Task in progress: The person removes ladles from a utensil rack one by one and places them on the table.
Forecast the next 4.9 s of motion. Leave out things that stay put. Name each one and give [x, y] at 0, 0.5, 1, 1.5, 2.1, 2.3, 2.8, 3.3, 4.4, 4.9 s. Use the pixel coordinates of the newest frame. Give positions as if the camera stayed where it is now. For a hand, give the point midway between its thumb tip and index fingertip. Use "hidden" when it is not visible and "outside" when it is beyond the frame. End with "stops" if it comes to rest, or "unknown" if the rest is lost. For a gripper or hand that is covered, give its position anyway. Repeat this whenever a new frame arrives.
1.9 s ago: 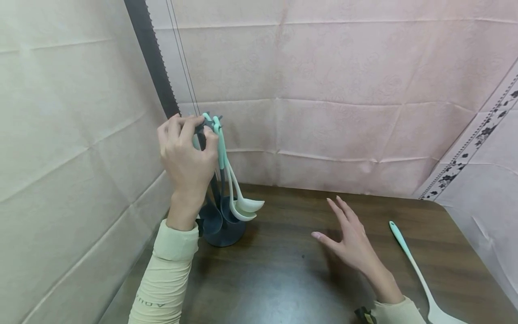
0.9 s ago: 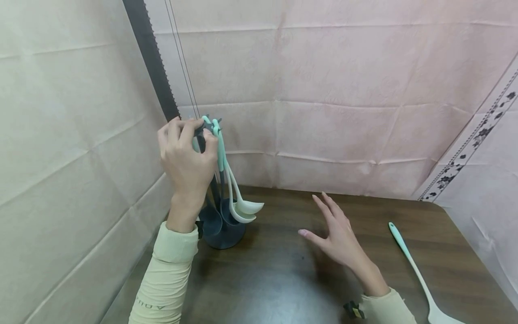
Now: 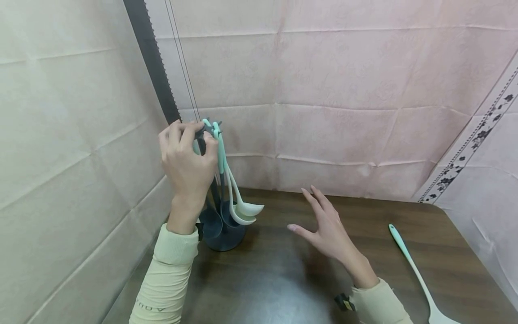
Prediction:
right hand: [295, 208] [288, 204] [278, 199] [268, 195] [253, 187] [249, 185] [236, 179] [222, 164] [220, 150] [220, 149]

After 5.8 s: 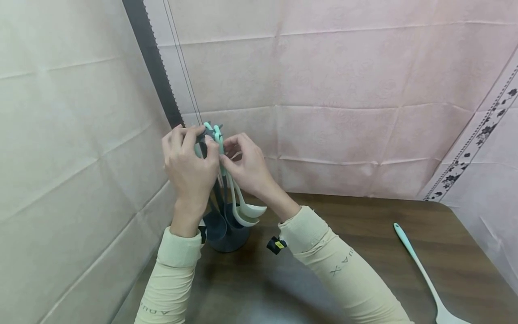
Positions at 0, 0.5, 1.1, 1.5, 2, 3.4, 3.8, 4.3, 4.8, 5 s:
dark ladle with mint handle: [226, 189] [228, 189] [233, 188] [233, 190] [234, 195] [252, 209] [256, 210] [258, 213] [264, 214] [266, 216]
right hand: [220, 151] [222, 151] [230, 150] [229, 150] [230, 155] [236, 171] [239, 174] [241, 176] [246, 174] [248, 175]

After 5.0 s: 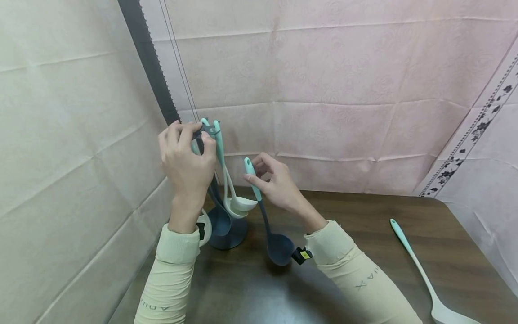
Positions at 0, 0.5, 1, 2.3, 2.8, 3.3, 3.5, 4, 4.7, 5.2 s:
dark ladle with mint handle: [264, 213] [270, 214] [277, 218] [302, 226] [311, 229] [321, 232] [324, 234] [331, 237] [340, 241] [347, 244]
right hand: [245, 173] [251, 174] [259, 176] [286, 181] [294, 183] [304, 186] [307, 187] [314, 192] [325, 197] [332, 201]

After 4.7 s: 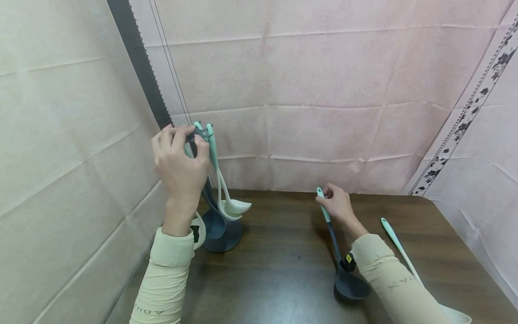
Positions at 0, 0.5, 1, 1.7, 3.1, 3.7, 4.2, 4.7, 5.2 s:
dark ladle with mint handle: [333, 240] [340, 244] [350, 247] [362, 254] [369, 261] [372, 263] [376, 264] stops
right hand: [318, 197] [325, 202] [334, 206] [346, 212] [350, 222] [354, 225] [360, 225] stops

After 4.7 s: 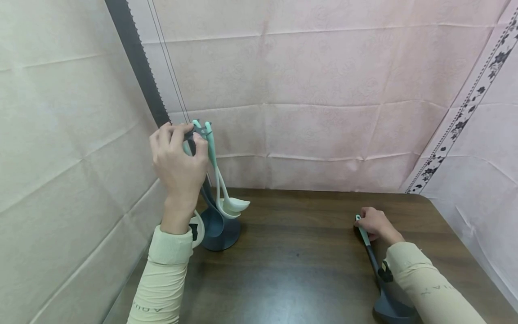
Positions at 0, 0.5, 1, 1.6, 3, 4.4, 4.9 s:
right hand: [358, 224] [357, 224] [357, 224] [358, 224] [356, 219] [337, 209] [328, 203]

